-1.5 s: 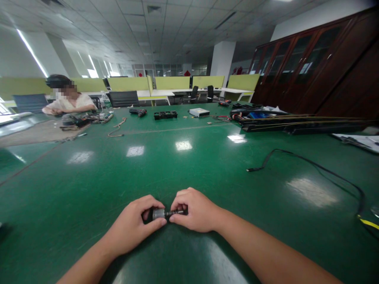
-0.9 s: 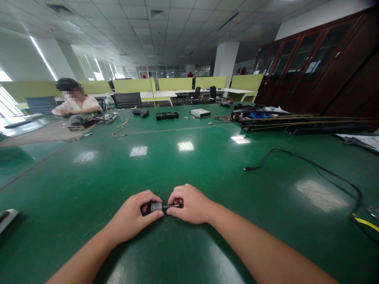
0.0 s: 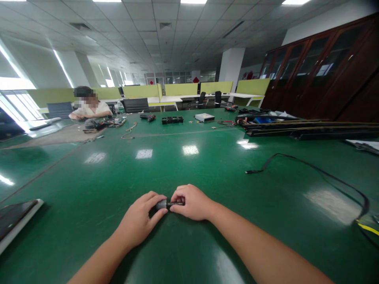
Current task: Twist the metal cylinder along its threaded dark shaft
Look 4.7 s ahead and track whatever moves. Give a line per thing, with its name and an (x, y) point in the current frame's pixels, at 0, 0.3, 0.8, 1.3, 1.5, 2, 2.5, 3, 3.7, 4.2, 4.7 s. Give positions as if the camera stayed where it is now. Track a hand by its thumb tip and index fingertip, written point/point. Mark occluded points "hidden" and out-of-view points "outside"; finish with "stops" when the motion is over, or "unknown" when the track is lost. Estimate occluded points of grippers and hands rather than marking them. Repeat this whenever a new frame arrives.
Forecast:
metal cylinder with dark shaft: (162, 204) (159, 208) stops
small dark coil spring: (174, 204) (174, 205) (178, 207) (181, 203) (180, 204) (167, 208) (168, 208) (169, 207) (172, 208) (183, 206) (168, 208)
left hand: (165, 209)/(168, 202) (164, 213)/(165, 207) (161, 215)/(163, 209) (159, 214)/(161, 209) (159, 214)/(161, 208) (160, 215)/(162, 209) (160, 213)/(164, 207) stops
right hand: (171, 210)/(172, 206) (172, 212)/(173, 208) (177, 213)/(177, 210) (180, 209)/(180, 208) (179, 211)/(178, 209) (174, 214)/(166, 206) (170, 220)/(166, 210) (167, 217)/(164, 208) (173, 216)/(174, 210) (182, 213)/(183, 209) (176, 215)/(169, 208)

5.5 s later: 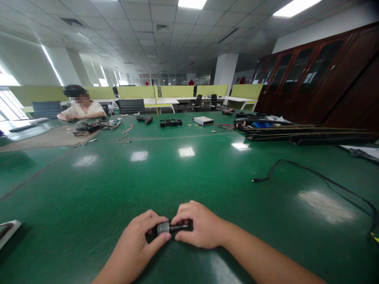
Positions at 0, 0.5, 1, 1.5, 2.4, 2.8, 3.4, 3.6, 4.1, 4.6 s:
small dark coil spring: (176, 228) (177, 230) (177, 230) (178, 230) (186, 228) (193, 222) (176, 228) stops
right hand: (176, 243)/(172, 230) (177, 242)/(174, 232) (178, 242)/(177, 232) (177, 246)/(179, 232) (186, 236)/(186, 230) (193, 229)/(194, 225) (185, 237)/(171, 222) (182, 240)/(175, 229) (179, 245)/(172, 231) (178, 244)/(174, 232)

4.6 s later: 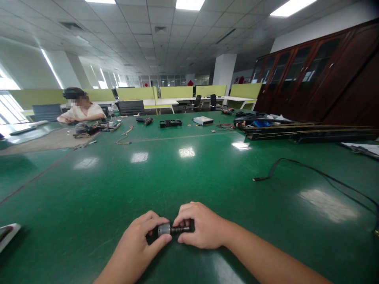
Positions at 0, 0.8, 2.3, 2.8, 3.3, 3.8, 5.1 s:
small dark coil spring: (178, 230) (179, 229) (188, 228) (177, 231) stops
right hand: (179, 245)/(175, 233) (180, 246)/(179, 234) (188, 237)/(187, 231) (186, 241)/(176, 230) (183, 242)/(176, 231) (182, 243)/(177, 232) (180, 247)/(177, 233)

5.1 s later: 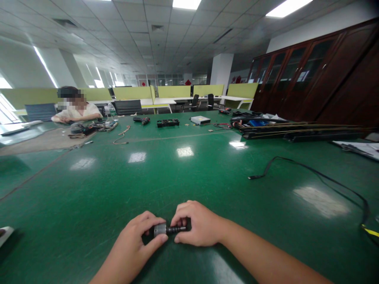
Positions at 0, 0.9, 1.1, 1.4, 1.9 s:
small dark coil spring: (174, 230) (179, 229) (180, 229) (183, 228) (190, 221)
right hand: (176, 245)/(173, 232) (179, 238)/(180, 232) (180, 237)/(181, 232) (183, 236)/(183, 232) (190, 227)/(190, 225)

